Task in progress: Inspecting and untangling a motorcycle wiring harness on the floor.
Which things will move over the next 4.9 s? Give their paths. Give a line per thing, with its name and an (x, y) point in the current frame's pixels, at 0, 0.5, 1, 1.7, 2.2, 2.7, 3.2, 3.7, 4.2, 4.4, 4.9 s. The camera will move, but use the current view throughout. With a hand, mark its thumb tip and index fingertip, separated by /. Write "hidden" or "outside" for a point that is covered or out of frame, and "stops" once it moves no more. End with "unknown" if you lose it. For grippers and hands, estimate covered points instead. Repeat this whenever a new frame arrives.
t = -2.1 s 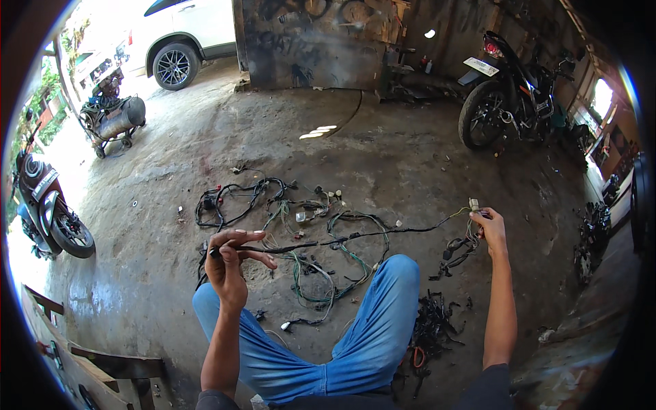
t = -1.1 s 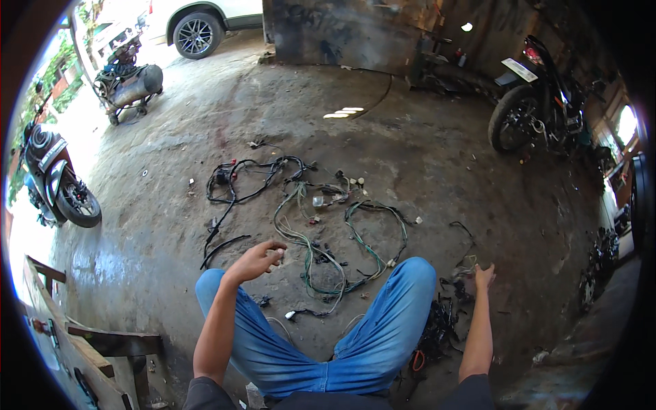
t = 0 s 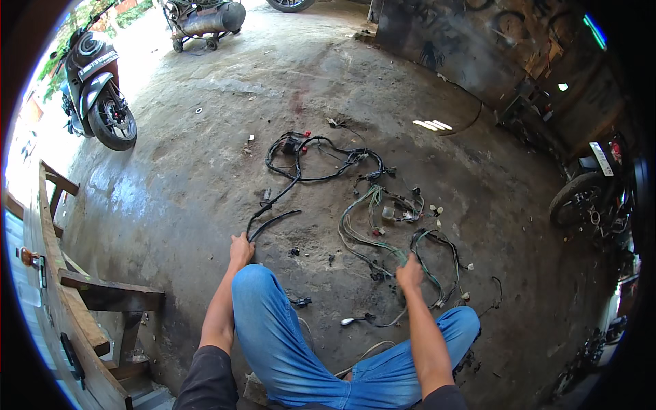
green and white wire harness: (400, 252) (420, 243) (410, 256) (420, 256) stops
black wrapped wiring harness: (299, 176) (299, 176) (292, 173) (325, 192) (372, 202) (391, 227) (362, 247) (355, 250) (338, 226) (326, 224) (337, 231)
short black cable sleeve: (271, 220) (226, 185) (209, 255) stops
left hand: (250, 243)/(240, 236) (233, 215)/(242, 223) (254, 261)/(249, 265) (338, 211)/(350, 222) (375, 206)/(394, 219) (407, 248)/(417, 257) (373, 257)/(376, 256) (352, 267)/(362, 265) (315, 284)/(316, 284) (334, 299)/(336, 300) (341, 270)/(354, 273)
right hand: (399, 266)/(408, 254) (445, 253)/(448, 244) (414, 250)/(419, 238) (359, 291)/(347, 283) (458, 368)/(443, 363) (468, 370)/(461, 369) (452, 382)/(437, 376) outside/(402, 398) (489, 321)/(490, 309) (486, 289)/(481, 277) (372, 294)/(365, 276)

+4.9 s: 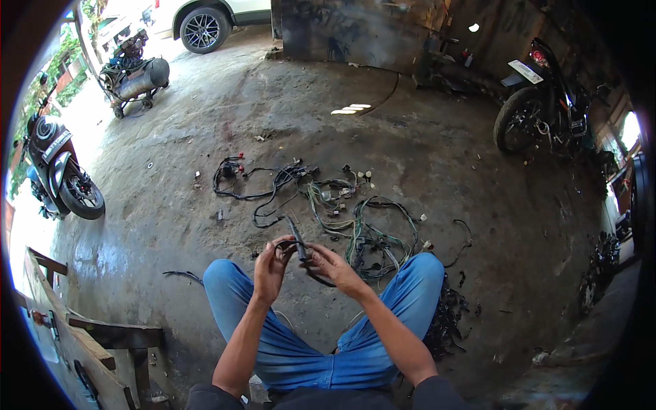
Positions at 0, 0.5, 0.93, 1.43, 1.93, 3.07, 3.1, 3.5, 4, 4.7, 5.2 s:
black wrapped wiring harness: (275, 221) (272, 224) (271, 229) (269, 234) (270, 233) (267, 232) (266, 233) (268, 231) (281, 235) (288, 226) (296, 227)
left hand: (274, 246)/(285, 245) (293, 266)/(294, 280) (280, 246)/(295, 251) (312, 263)/(312, 271) (315, 270)/(316, 279) (321, 265)/(330, 257) (322, 265)/(333, 256) (313, 268)/(317, 266) (315, 280)/(318, 279) (308, 281)/(309, 286) (278, 243)/(299, 253)
right hand: (314, 262)/(305, 249) (316, 260)/(311, 245) (317, 259)/(314, 263) (311, 279)/(313, 282) (314, 272)/(309, 287) (331, 260)/(328, 284) (331, 259)/(328, 283) (324, 272)/(328, 287) (341, 269)/(338, 280) (332, 278)/(339, 287) (327, 298)/(335, 297)

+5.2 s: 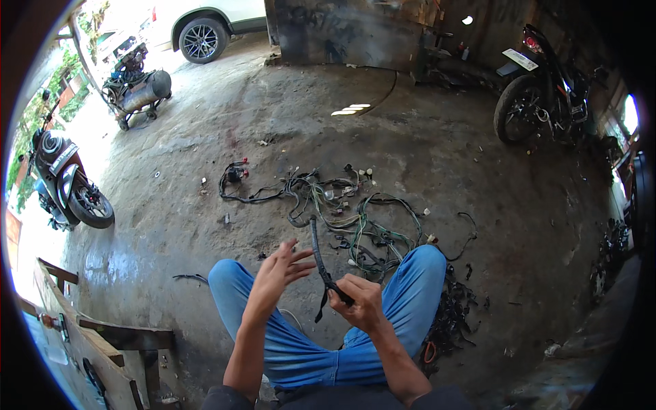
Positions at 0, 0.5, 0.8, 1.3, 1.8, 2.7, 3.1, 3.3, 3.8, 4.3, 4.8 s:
black wrapped wiring harness: (299, 223) (297, 218) (301, 216) (286, 213) (286, 216) (298, 212) (286, 217) (280, 218) (287, 225) (293, 215) (283, 221)
left hand: (281, 239)/(303, 249) (297, 232)/(312, 245) (301, 237)/(315, 252) (297, 224)/(310, 229) (321, 226)/(325, 226) (333, 247)/(334, 243) (328, 243)/(331, 240) (325, 238)/(328, 236) (330, 242)/(330, 240) (331, 240)/(332, 241) (317, 232)/(322, 233)
right hand: (331, 292)/(339, 291) (331, 282)/(333, 275) (330, 276)/(327, 277) (385, 263)/(379, 256) (361, 252)/(349, 246) (354, 245)/(350, 255) (372, 236)/(368, 238) (327, 286)/(324, 278) (337, 257)/(333, 251) (370, 235)/(366, 244) (318, 293)/(311, 294)

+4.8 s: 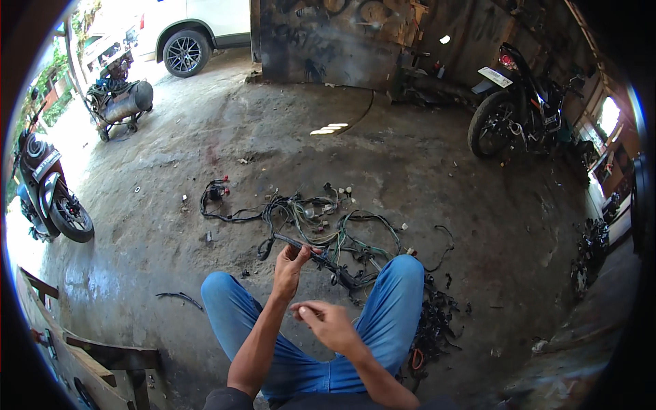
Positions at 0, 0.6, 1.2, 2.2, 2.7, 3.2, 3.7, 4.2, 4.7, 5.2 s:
black wrapped wiring harness: (272, 237) (278, 239) (280, 235) (273, 244) (288, 242) (270, 241) (282, 245) (280, 240) (266, 238) (280, 251)
left hand: (305, 248)/(310, 248) (322, 258)/(317, 255) (319, 257)/(317, 254) (312, 252)/(311, 256) (323, 259)/(322, 262) (305, 251)/(306, 257) (319, 256)/(319, 242) (314, 257)/(320, 259) (296, 251)/(308, 251) (314, 260)/(314, 273)
right hand: (309, 306)/(302, 307) (321, 280)/(322, 276) (384, 240)/(369, 233) (315, 280)/(313, 280) (366, 247)/(357, 249) (417, 265)/(398, 244) (317, 267)/(331, 252) (348, 267)/(338, 278) (396, 246)/(379, 240) (325, 272)/(326, 267)

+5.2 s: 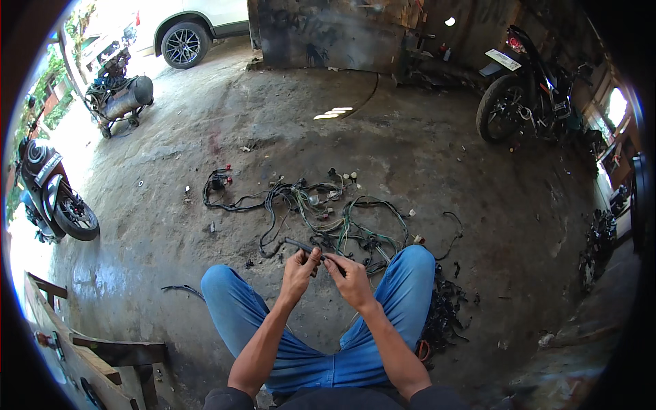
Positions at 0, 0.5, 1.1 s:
black wrapped wiring harness: (279, 242) (275, 220) (277, 223)
left hand: (315, 251)/(315, 263) (328, 220)/(320, 231) (324, 216)/(325, 214)
right hand: (326, 263)/(327, 257) (318, 280)/(319, 270) (316, 282)/(317, 276)

